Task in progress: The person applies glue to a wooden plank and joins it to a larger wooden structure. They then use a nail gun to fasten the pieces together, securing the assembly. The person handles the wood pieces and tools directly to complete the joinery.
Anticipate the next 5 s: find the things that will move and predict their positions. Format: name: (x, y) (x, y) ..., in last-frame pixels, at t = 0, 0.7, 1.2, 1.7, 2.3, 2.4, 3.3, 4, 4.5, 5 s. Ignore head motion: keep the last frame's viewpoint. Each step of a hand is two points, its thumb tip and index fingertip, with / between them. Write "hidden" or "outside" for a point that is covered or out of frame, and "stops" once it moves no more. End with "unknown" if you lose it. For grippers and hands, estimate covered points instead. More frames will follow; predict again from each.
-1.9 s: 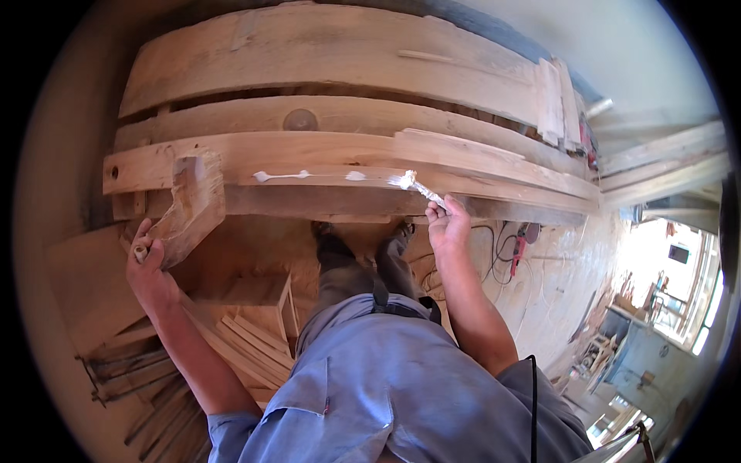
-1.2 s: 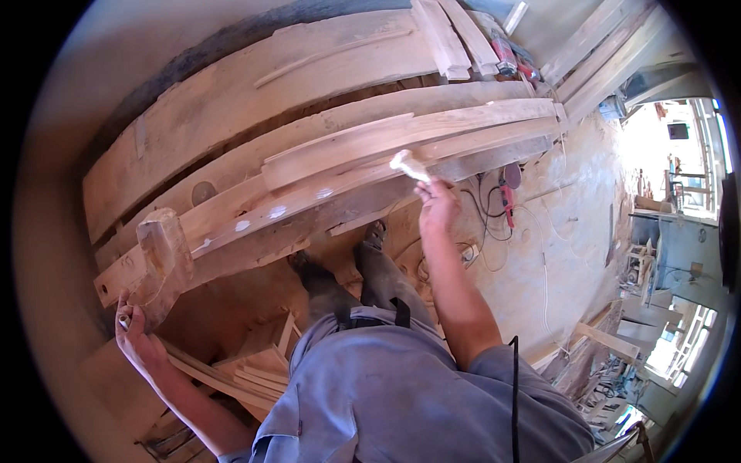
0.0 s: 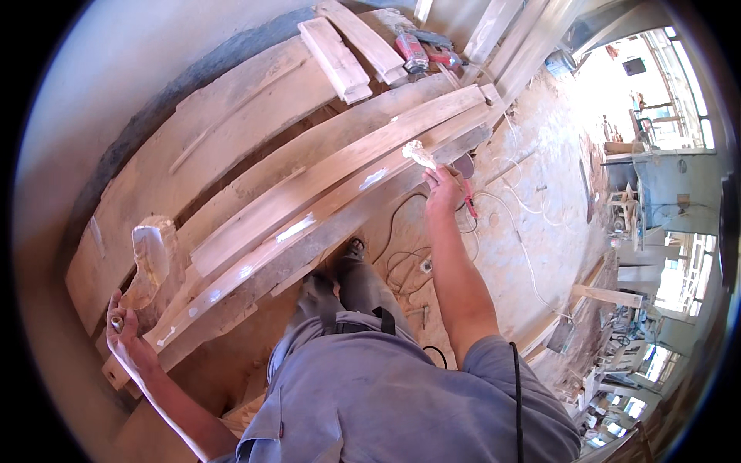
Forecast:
cut-open plastic glue jug: (153, 269) (249, 155) (289, 139) (292, 153) (270, 192) (258, 202) (205, 366) (208, 368) (179, 410) (190, 410)
glue brush: (425, 160) (487, 123) (480, 122) (479, 119) (455, 133) (445, 139) (341, 205) (365, 188) (229, 293) (241, 283)
left hand: (128, 311)/(124, 310) (205, 196)/(198, 207) (250, 172)/(243, 183) (255, 193)/(250, 204) (235, 249)/(231, 256) (222, 263)/(217, 271) (205, 416)/(203, 422) (209, 417)/(208, 421) (186, 445)/(189, 449) (200, 443)/(201, 448)
right hand: (435, 166)/(438, 165) (495, 127)/(496, 127) (486, 130)/(488, 126) (484, 125)/(487, 121) (459, 141)/(462, 139) (450, 147)/(453, 144) (348, 210)/(350, 205) (373, 195)/(372, 190) (241, 299)/(235, 303) (253, 290)/(250, 292)

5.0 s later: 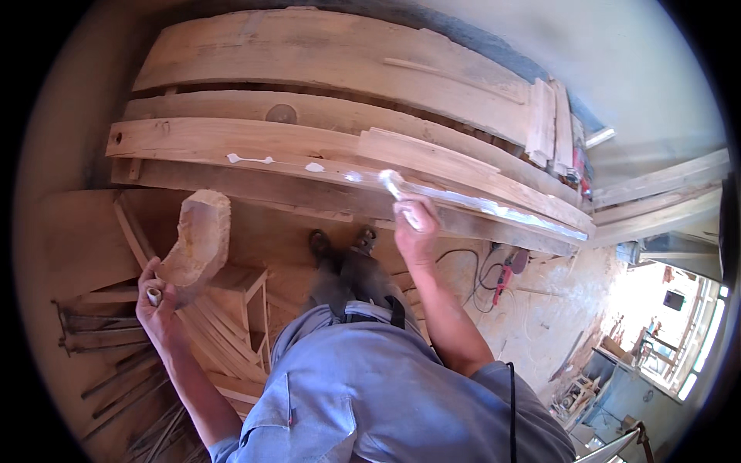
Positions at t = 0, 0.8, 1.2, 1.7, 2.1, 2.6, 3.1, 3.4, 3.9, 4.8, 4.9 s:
cut-open plastic glue jug: (198, 243) (168, 213) (132, 208) (140, 201) (140, 201) (182, 184) (279, 160) (319, 122) (394, 72) (547, 121) (549, 122)
glue brush: (399, 193) (333, 182) (255, 172) (251, 166) (335, 182) (428, 202) (488, 215) (447, 206) (530, 236) (566, 218) (561, 207)
left hand: (168, 286)/(165, 292) (141, 251)/(135, 251) (112, 241)/(108, 242) (116, 232)/(112, 233) (113, 232)/(111, 233) (138, 214)/(133, 218) (219, 179)/(206, 185) (265, 129)/(252, 135) (365, 58)/(350, 60) (548, 123)/(548, 122) (549, 123)/(549, 123)
right hand: (400, 207)/(401, 206) (312, 189)/(309, 187) (221, 176)/(216, 173) (219, 170)/(217, 165) (310, 190)/(313, 185) (435, 215)/(441, 210) (503, 230)/(508, 229) (477, 225)/(482, 223) (542, 241)/(547, 240) (591, 228)/(595, 225) (592, 218)/(597, 215)

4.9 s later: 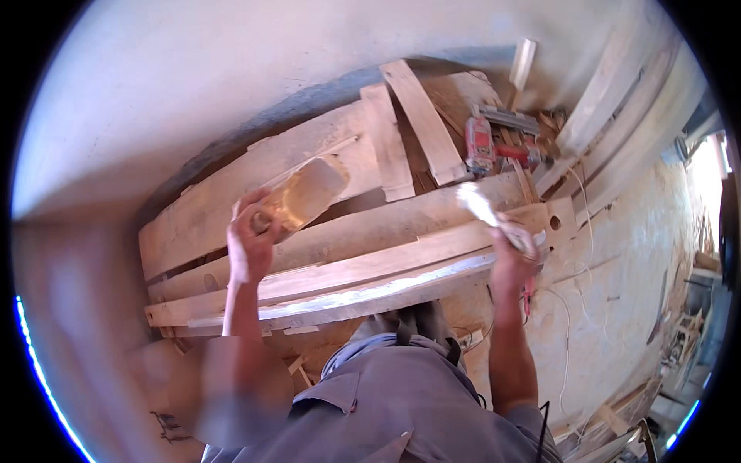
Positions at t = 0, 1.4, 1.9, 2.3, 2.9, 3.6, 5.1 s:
cut-open plastic glue jug: (303, 196) (252, 155) stops
glue brush: (486, 212) (255, 134) stops
long narrow wooden plank: (347, 297) (347, 297) (378, 291) (345, 296) (393, 297) (389, 289) (387, 285)
left hand: (276, 221)/(273, 222) (218, 172)/(205, 171) (320, 323)/(317, 324) (341, 313)/(343, 307) (316, 311)/(320, 305) (319, 295)/(320, 298) (368, 260)/(346, 255)
right hand: (496, 231)/(503, 221) (533, 279)/(536, 270) (539, 240)/(536, 224) (545, 254)/(544, 236) (555, 257)/(551, 246) (539, 242)/(541, 237) (538, 236)/(543, 232)

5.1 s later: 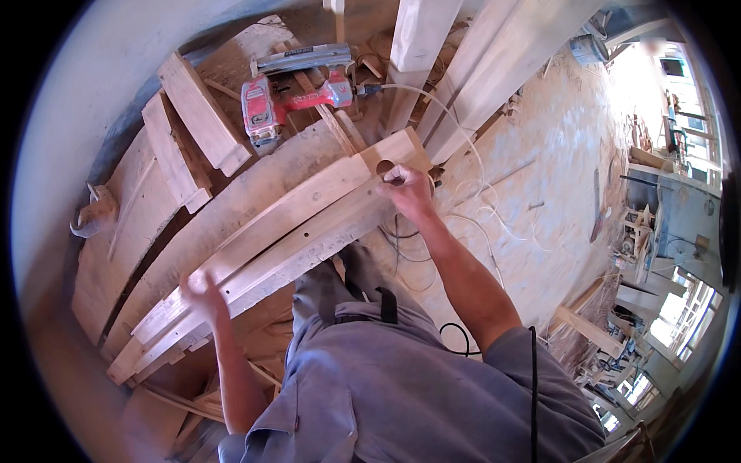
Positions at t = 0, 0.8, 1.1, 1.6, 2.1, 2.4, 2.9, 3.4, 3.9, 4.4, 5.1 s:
long narrow wooden plank: (252, 275) (278, 250) (287, 243) (286, 240) (263, 273) (193, 314) (202, 304) (213, 303) (197, 317) (200, 307) (194, 310)
left hand: (208, 271)/(190, 273) (312, 243)/(284, 186) (320, 238)/(295, 179) (316, 237)/(293, 179) (321, 236)/(297, 181) (336, 226)/(318, 174) (320, 225)/(296, 181) (314, 230)/(300, 188) (306, 242)/(287, 197) (312, 243)/(286, 196) (307, 248)/(283, 199)
right hand: (377, 189)/(386, 181) (372, 189)/(381, 181) (378, 192)/(386, 180) (375, 193)/(381, 186) (380, 192)/(384, 176) (356, 213)/(327, 174) (366, 200)/(328, 158) (370, 208)/(332, 161) (355, 208)/(328, 172) (317, 123)/(305, 100) (329, 93)/(328, 88)

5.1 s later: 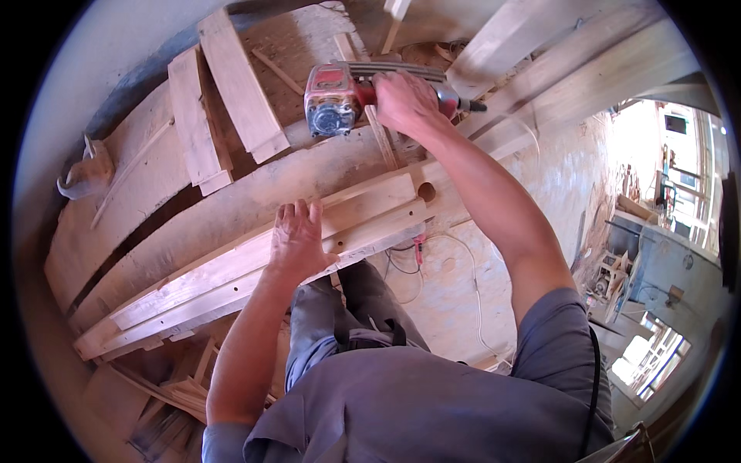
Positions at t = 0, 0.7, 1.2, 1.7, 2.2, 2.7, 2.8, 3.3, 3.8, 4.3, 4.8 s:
long narrow wooden plank: (197, 308) (260, 276) (272, 257) (264, 267) (254, 269) (252, 271) (252, 272) (245, 273) (240, 280) (239, 288) (249, 287)
red pneumatic nail gun: (361, 94) (478, 291) (453, 321) (443, 284) (443, 271) (452, 272) (450, 274) (451, 268) (461, 267) (459, 264) (457, 294)
left hand: (333, 256)/(318, 202) (360, 244)/(347, 185) (357, 247)/(345, 193) (358, 246)/(343, 194) (358, 245)/(347, 195) (359, 246)/(344, 194) (359, 246)/(346, 194) (360, 246)/(348, 196) (362, 245)/(347, 196) stops
right hand: (391, 102)/(388, 96) (463, 312)/(466, 313) (436, 331)/(439, 326) (424, 307)/(434, 281) (435, 303)/(444, 273) (433, 306)/(443, 288) (433, 310)/(443, 293) (435, 305)/(444, 290) (440, 295)/(446, 283) (441, 302)/(452, 281) (441, 317)/(451, 300)

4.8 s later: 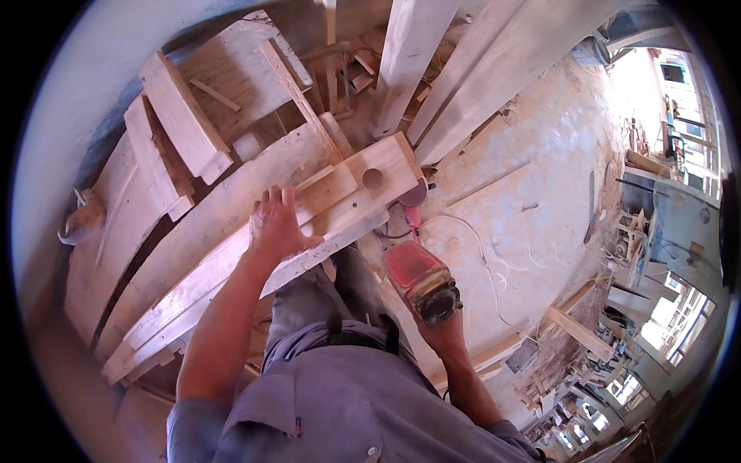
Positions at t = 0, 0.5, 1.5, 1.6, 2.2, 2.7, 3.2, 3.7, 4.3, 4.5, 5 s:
long narrow wooden plank: (214, 299) (189, 319) (170, 339) (170, 339) (170, 335) (168, 336) (172, 333) (177, 330) (195, 315) (222, 285) (221, 294)
red pneumatic nail gun: (421, 285) (423, 307) (264, 383) (266, 384) (229, 381) (198, 384) (186, 377) (182, 373) (252, 371) (303, 370) (369, 357)
left hand: (315, 240)/(290, 194) (297, 248)/(277, 205) (150, 352)/(128, 331) (150, 352)/(130, 328) (159, 354)/(137, 325) (157, 351)/(139, 326) (157, 349)/(140, 324) (158, 351)/(140, 321) (200, 275)/(194, 246) (232, 237)/(236, 224) (247, 241)/(238, 221)
right hand: (411, 310)/(421, 290) (409, 337)/(417, 318) (263, 400)/(267, 380) (264, 401)/(271, 380) (224, 395)/(234, 385) (198, 398)/(200, 388) (188, 392)/(191, 379) (186, 390)/(189, 378) (247, 386)/(254, 377) (293, 384)/(301, 375) (351, 371)/(365, 359)

